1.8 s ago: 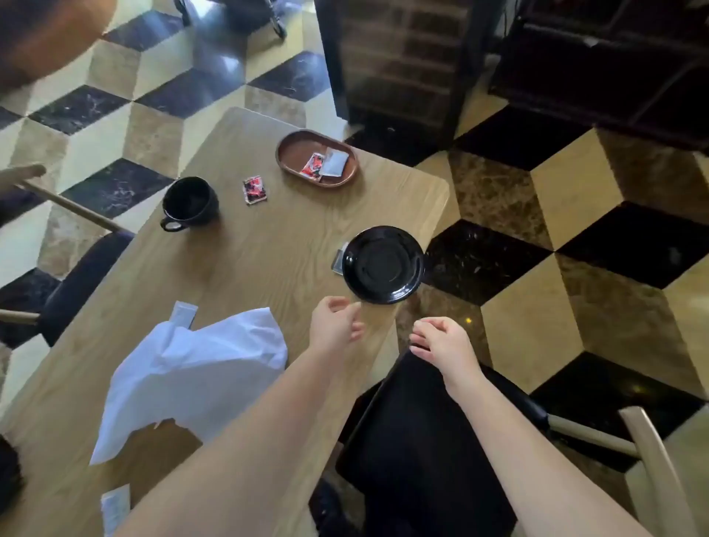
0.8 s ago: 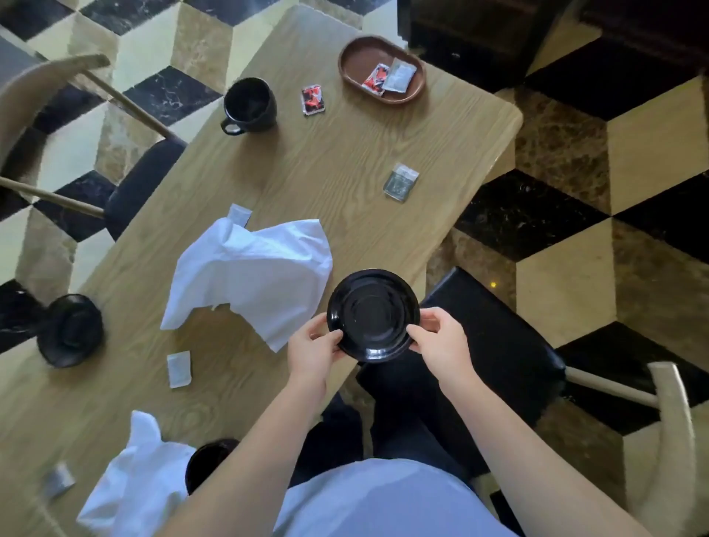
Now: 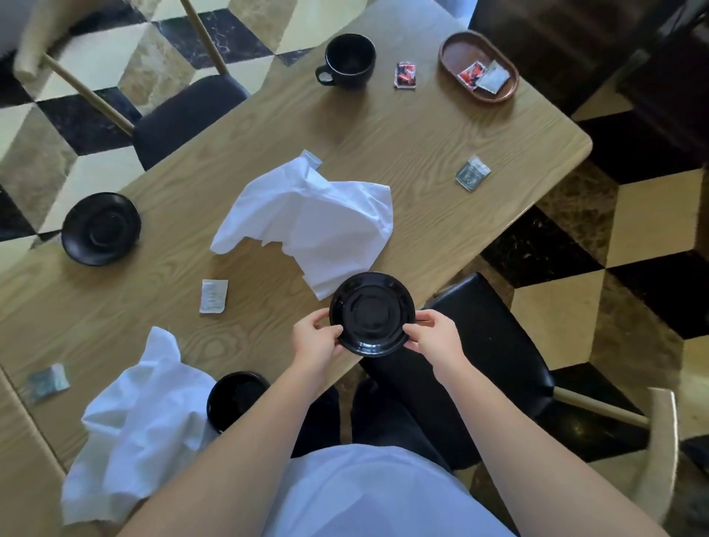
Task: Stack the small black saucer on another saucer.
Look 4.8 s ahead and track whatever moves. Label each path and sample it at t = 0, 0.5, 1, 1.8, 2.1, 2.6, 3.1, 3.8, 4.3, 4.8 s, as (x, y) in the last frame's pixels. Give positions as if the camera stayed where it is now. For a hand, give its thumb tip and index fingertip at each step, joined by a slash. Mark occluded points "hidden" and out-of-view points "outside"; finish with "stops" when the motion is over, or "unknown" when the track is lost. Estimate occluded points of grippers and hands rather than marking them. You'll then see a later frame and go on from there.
glossy black saucer: (372, 313) (369, 306) (366, 300) stops
matte black saucer: (101, 229) (101, 229) (101, 229) (101, 229) (108, 232) (163, 177) (231, 137) (243, 134) (228, 146) (226, 144)
left hand: (339, 329)/(328, 309) (335, 321)/(331, 307) (262, 327)/(265, 318) (88, 279)/(77, 275) (90, 264)/(77, 259) (149, 206)/(132, 199) (210, 165)/(205, 160) (220, 163)/(215, 156) (209, 176)/(200, 166) (199, 211)/(199, 210)
right hand: (406, 327)/(406, 317) (401, 320)/(404, 309) (379, 321)/(375, 313) (145, 237)/(148, 234) (139, 224)/(146, 223) (200, 178)/(196, 177) (265, 141)/(270, 140) (275, 138)/(278, 136) (260, 149)/(265, 146) (247, 154)/(238, 146)

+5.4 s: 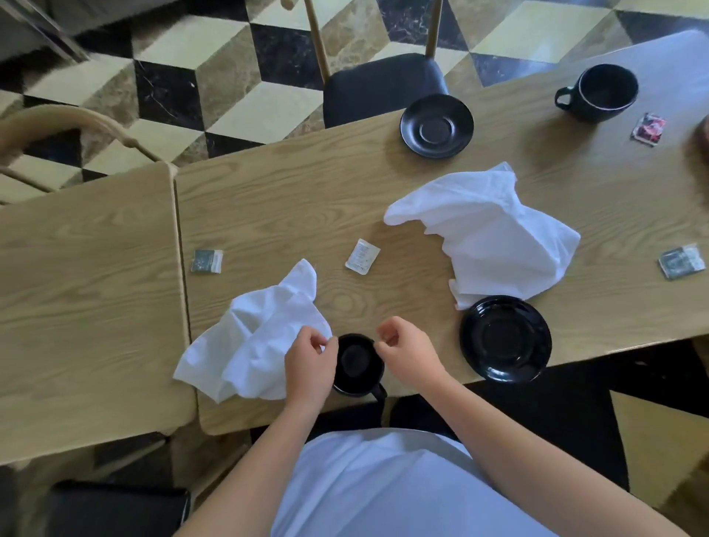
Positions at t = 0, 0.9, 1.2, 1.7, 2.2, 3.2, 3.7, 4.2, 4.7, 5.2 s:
black cup: (356, 364) (366, 350) (422, 345) (496, 356) (504, 346) (504, 345) (507, 341) (499, 348) (496, 365) (498, 340)
left hand: (331, 339)/(323, 349) (359, 376)/(339, 351) (405, 364)/(410, 329) (476, 368)/(476, 353) (488, 353)/(489, 341) (484, 348)/(491, 333) (488, 339)/(504, 320) (478, 344)/(496, 332) (473, 373)/(498, 344) (482, 333)/(492, 321)
right hand: (380, 343)/(377, 335) (399, 356)/(376, 326) (453, 363)/(441, 323) (530, 386)/(525, 342) (534, 376)/(537, 349) (530, 371)/(533, 345) (535, 359)/(534, 338) (524, 367)/(522, 351) (523, 390)/(536, 361) (531, 351)/(532, 340)

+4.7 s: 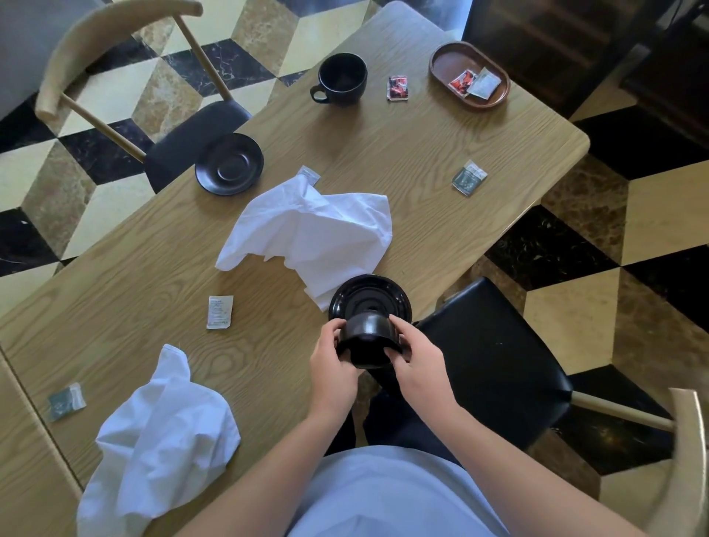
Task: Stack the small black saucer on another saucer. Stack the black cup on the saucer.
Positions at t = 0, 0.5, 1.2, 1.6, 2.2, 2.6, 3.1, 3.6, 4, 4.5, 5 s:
black cup: (369, 340) (368, 316) (371, 314) (370, 316) (377, 312) stops
black cup: (342, 79) (342, 79) (342, 79) (342, 79) (342, 79) (342, 79) (342, 76) (303, 103) (226, 129) (205, 119) (209, 129)
left hand: (346, 360)/(351, 323) (344, 320)/(350, 304) (340, 297)/(333, 293) (350, 294)/(353, 288) (335, 250)/(336, 254) (299, 128)/(302, 118) (325, 104)/(317, 90) (293, 116)/(289, 131) (200, 134)/(188, 129) (200, 138)/(194, 139) (197, 144)/(202, 147)
right hand: (391, 350)/(390, 319) (388, 312)/(390, 301) (387, 300)/(395, 299) (389, 301)/(392, 301) (374, 263)/(393, 278) (356, 115)/(362, 122) (354, 89)/(358, 87) (324, 111)/(321, 107) (239, 150)/(241, 150) (231, 130)/(224, 137) (226, 118)/(227, 113)

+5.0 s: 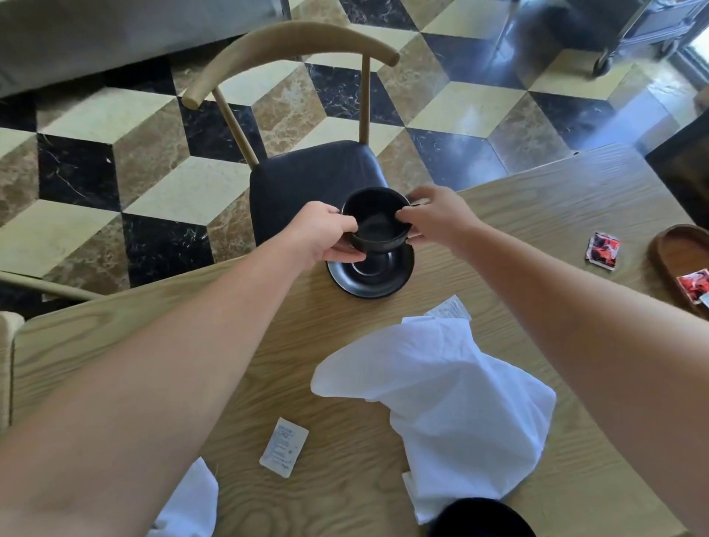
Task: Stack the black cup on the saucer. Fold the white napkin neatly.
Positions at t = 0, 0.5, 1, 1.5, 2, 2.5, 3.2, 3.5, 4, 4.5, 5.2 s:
black cup: (376, 220) (371, 245) (370, 246) (369, 249) (371, 249) (378, 249) stops
white cloth napkin: (192, 504) (192, 504) (192, 504) (192, 504) (192, 504) (192, 504) (192, 504) (192, 504) outside outside outside
left hand: (354, 232)/(355, 234) (349, 261)/(353, 249) (353, 261)/(355, 252) (353, 266)/(351, 255) (360, 257)/(354, 259) (343, 341)/(346, 344) outside outside outside outside outside
right hand: (402, 216)/(402, 206) (403, 244)/(397, 247) (400, 248)/(395, 250) (394, 243)/(391, 247) (391, 234)/(408, 229) (406, 349)/(412, 343) outside outside outside outside outside

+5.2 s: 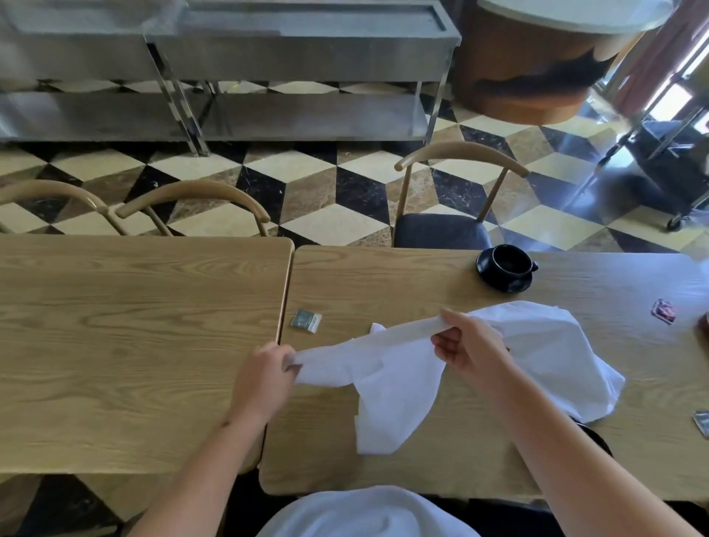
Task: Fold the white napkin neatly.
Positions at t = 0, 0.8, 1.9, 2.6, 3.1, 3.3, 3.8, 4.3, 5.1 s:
white cloth napkin: (390, 371) (370, 179) (371, 375) (364, 352) (365, 358) (366, 359) (364, 351) (365, 353) (361, 356)
left hand: (296, 363)/(291, 371) (281, 165)/(276, 166) (265, 447)/(277, 432) (283, 319)/(286, 324) (287, 301)/(287, 303) (288, 310)/(284, 314) (319, 354)/(318, 350) (327, 361)/(330, 365) (356, 382)/(360, 403)
right hand: (438, 312)/(436, 321) (479, 181)/(469, 188) (425, 467)/(429, 469) (431, 306)/(428, 317) (414, 290)/(415, 298) (428, 309)/(436, 309) (409, 341)/(420, 322) (380, 365)/(375, 363) (439, 364)/(445, 374)

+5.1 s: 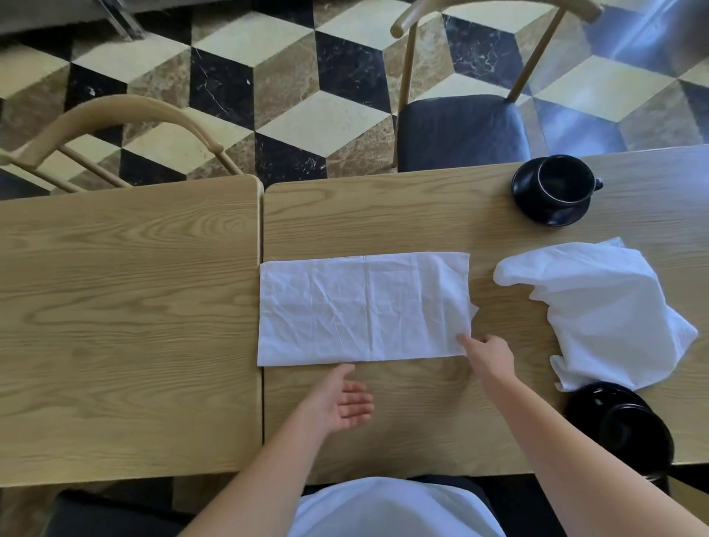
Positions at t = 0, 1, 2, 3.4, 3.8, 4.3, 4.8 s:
white cloth napkin: (367, 309) (319, 340) (329, 121) (354, 341) (357, 315) (356, 309) (355, 308)
left hand: (359, 370)/(366, 393) (373, 377)/(382, 373) (199, 51)/(212, 45) (302, 360)/(311, 361) (307, 285)/(306, 295) (300, 280)/(294, 285) (343, 355)/(345, 362)
right hand: (460, 337)/(468, 350) (368, 349)/(361, 350) (418, 29)/(413, 28) (414, 352)/(407, 348) (402, 279)/(398, 286) (401, 273)/(403, 273) (367, 358)/(363, 361)

